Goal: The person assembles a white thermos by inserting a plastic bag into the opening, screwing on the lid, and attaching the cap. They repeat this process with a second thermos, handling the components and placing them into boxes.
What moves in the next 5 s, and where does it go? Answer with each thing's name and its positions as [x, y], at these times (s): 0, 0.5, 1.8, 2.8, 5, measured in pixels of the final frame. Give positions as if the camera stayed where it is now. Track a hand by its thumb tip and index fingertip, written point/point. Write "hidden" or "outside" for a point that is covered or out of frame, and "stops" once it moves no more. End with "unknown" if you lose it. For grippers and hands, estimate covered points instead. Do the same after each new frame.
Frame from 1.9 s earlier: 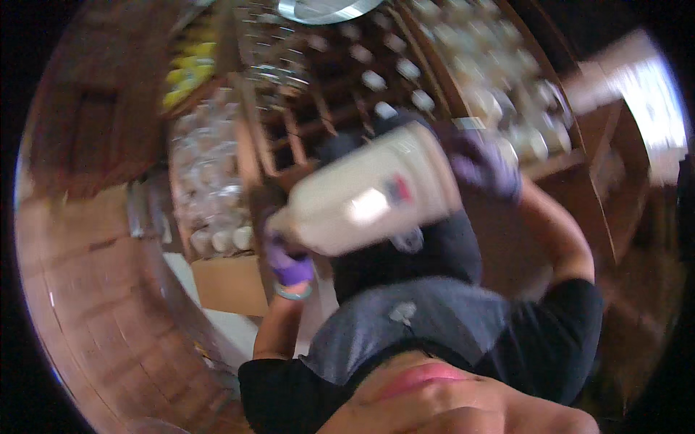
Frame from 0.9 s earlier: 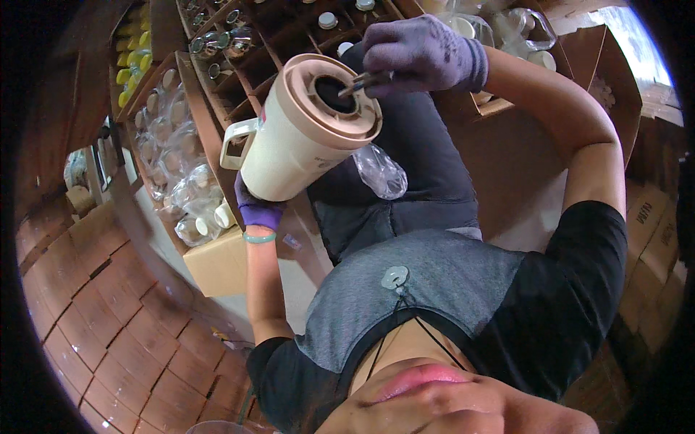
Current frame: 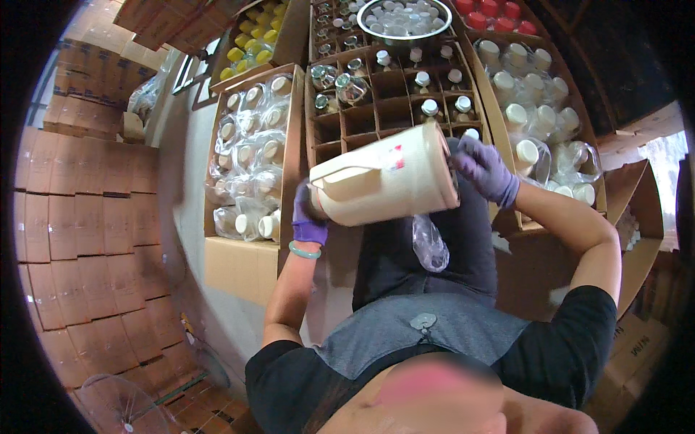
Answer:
cream thermos with beige cap: [380, 177] [394, 180] [420, 199] stops
clear plastic bag: [430, 243] [430, 243] [444, 120] [392, 104] [414, 96]
left hand: [299, 184]/[315, 172] [355, 218]/[333, 196] [328, 46]/[352, 34] [344, 98]/[352, 89] [368, 127]/[373, 131]
right hand: [450, 160]/[453, 155] [522, 166]/[526, 156] [342, 65]/[330, 58] [444, 84]/[443, 80] [460, 136]/[452, 127]

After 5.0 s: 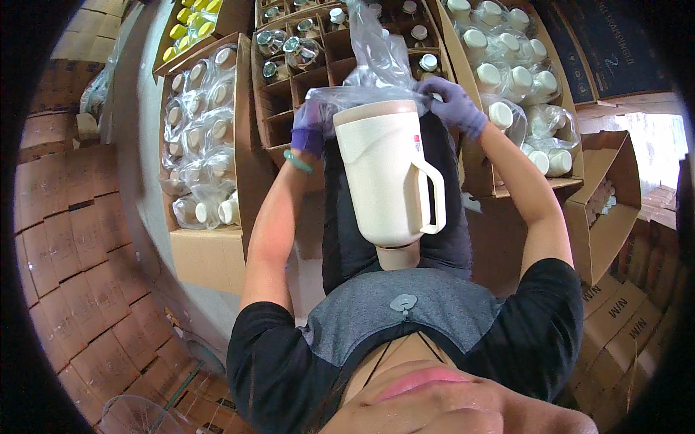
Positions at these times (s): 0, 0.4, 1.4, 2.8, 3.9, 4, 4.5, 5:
cream thermos with beige cap: [383, 176] [383, 176] [538, 99] [532, 130] stops
cream thermos with white cap: [501, 118] [501, 118] [501, 118] [496, 123] [322, 172] [323, 184] [347, 136] [348, 149]
clear plastic bag: [375, 63] [404, 112] [557, 117] [558, 136] stops
clear plastic bag: [514, 125] [514, 125] [514, 125] [497, 136] [390, 134] [362, 130] [379, 159] [384, 110]
left hand: [322, 96]/[329, 99] [353, 200]/[346, 198] [311, 210]/[307, 182] [333, 203]/[334, 181] [340, 204]/[306, 131] [342, 225]/[283, 147] [356, 185]/[340, 135] [295, 204]/[268, 142]
right hand: [428, 104]/[419, 94] [455, 170]/[454, 167] [568, 121]/[569, 117] [504, 134]/[509, 131] [509, 169]/[440, 99] [430, 185]/[414, 140] [399, 122]/[402, 85] [381, 187]/[375, 166]

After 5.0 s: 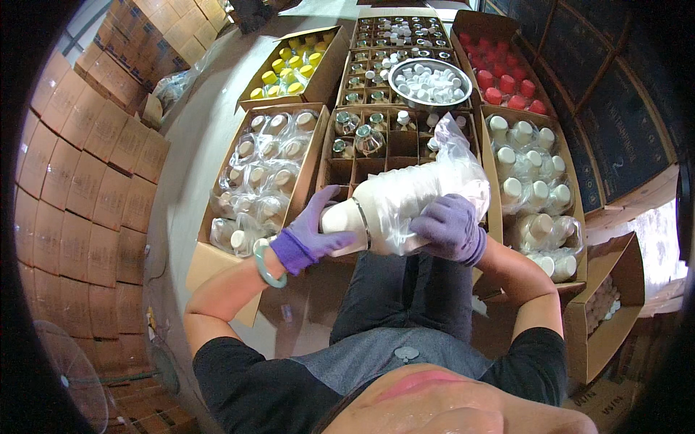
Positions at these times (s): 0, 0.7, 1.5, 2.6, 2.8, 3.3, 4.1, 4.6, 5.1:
cream thermos with white cap: [404, 206] [410, 216] [395, 227] [429, 291] stops
clear plastic bag: [432, 187] [446, 193] [426, 249] stops
round cream thermos base with black center: hidden hidden [469, 213] [416, 227] [440, 205] [430, 190] [418, 166] [378, 184] [378, 183]
silvery glass thermos liner: hidden hidden hidden hidden hidden hidden hidden [435, 212] [422, 150]
left hand: [352, 238]/[345, 190] [358, 257]/[350, 215] [304, 250]/[298, 215] [410, 232]/[415, 202] [416, 237]/[430, 213] [426, 219]/[424, 182] [413, 182]/[407, 150] [382, 190]/[381, 171] [401, 155]/[405, 157]
right hand: [415, 246]/[416, 227] [432, 243]/[431, 226] [459, 223]/[452, 165] [429, 269]/[434, 169] [449, 238]/[449, 183] [460, 229]/[454, 157] [419, 182]/[415, 134] [439, 217]/[433, 197] [432, 156]/[434, 124]

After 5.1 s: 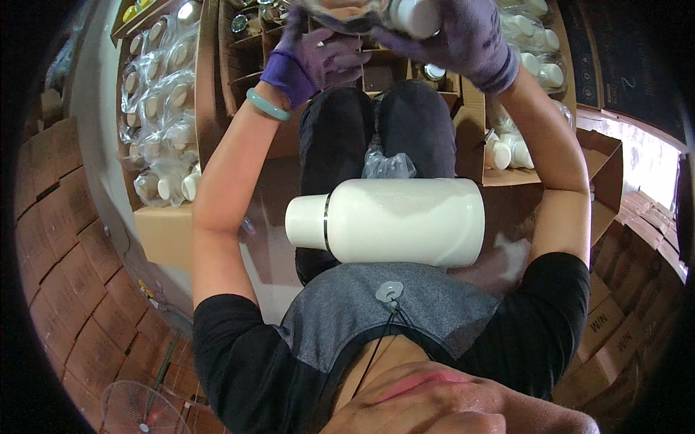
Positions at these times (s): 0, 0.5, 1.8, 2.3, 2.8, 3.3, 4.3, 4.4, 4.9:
cream thermos with white cap: [396, 221] [396, 221] [396, 221] [396, 221] [396, 221] [394, 225] [389, 205] [389, 206] [387, 210]
silvery glass thermos liner: [364, 13] [332, 6] hidden [347, 4] [386, 29] [523, 114] hidden hidden hidden
left hand: [326, 22]/[333, 20] [340, 47]/outside [249, 14]/[237, 6] [251, 18]/[243, 8] [240, 34]/[247, 8] [331, 254]/[320, 178] [323, 260]/[296, 189] [315, 252]/[287, 183] [306, 274]/[262, 229]
right hand: [387, 29]/outside [373, 25]/outside unknown

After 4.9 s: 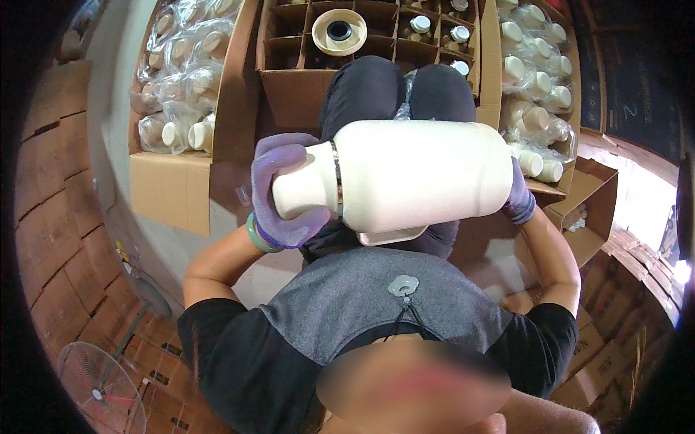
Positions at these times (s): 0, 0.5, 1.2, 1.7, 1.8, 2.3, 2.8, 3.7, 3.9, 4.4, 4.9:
cream thermos with white cap: [407, 176] [290, 130] [301, 127] [326, 131] [328, 132] [368, 133] [378, 125] [381, 148] [382, 147] [381, 145] [396, 121]
round cream thermos base with black center: [339, 31] [339, 31] [461, 111] [464, 87] [454, 110] [450, 140] [472, 130] [460, 164] [461, 165] [464, 163] [494, 130]
silvery glass thermos liner: hidden [306, 121] [310, 126] [359, 123] [372, 123] hidden hidden hidden hidden hidden hidden
left hand: [329, 210]/[296, 147] [229, 160]/[246, 143] [260, 144]/[278, 130] [255, 155]/[267, 138] [255, 151]/[268, 136] [263, 133]/[288, 123] [234, 132]/[254, 106] [274, 123]/[298, 120] [276, 124]/[298, 118] [278, 118]/[299, 113] [243, 108]/[266, 83]
right hand: [470, 183]/[470, 154] [359, 14]/[365, 13] [469, 157]/[459, 125] [468, 134]/[460, 33] [468, 165]/[452, 42] [460, 180]/[451, 140] [471, 187]/[500, 76] [475, 196]/[473, 182] [477, 188]/[471, 191] [478, 184]/[469, 199] [484, 169]/[492, 68]

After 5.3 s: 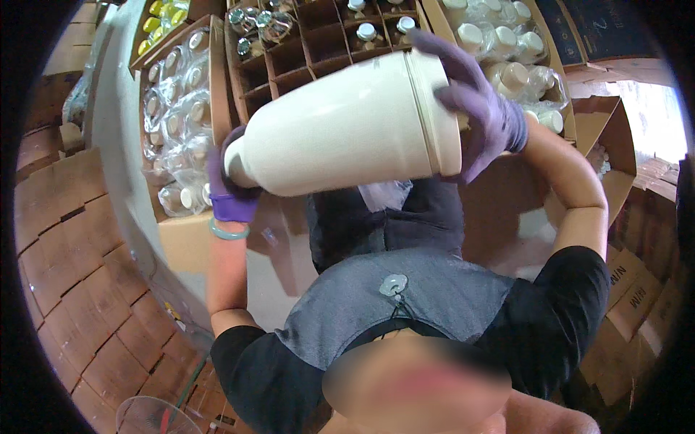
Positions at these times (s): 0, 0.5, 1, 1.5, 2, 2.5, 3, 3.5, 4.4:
cream thermos with white cap: [342, 127] [345, 122] [359, 136] [371, 113] [370, 114] [360, 110] [346, 112] [346, 125] [308, 134]
round cream thermos base with black center: [439, 114] [452, 106] [471, 117] [494, 95] [474, 104] [472, 101] [452, 103] [442, 117] [347, 105]
small metal tool: hidden hidden hidden hidden hidden hidden [505, 127] [505, 127] [436, 121]
left hand: [199, 158]/[231, 133] [236, 149]/[230, 122] [253, 195]/[233, 131] [240, 147]/[235, 105] [272, 158]/[232, 98] [251, 162]/[213, 122] [199, 139]/[203, 112] [206, 183]/[182, 129] [253, 169]/[249, 150]
right hand: [441, 160]/[431, 44] [463, 118]/[420, 72] [490, 93]/[415, 66] [497, 148]/[469, 34] [494, 93]/[441, 56] [461, 75]/[426, 60] [453, 166]/[444, 36] [441, 107]/[407, 67] [418, 143]/[400, 102]

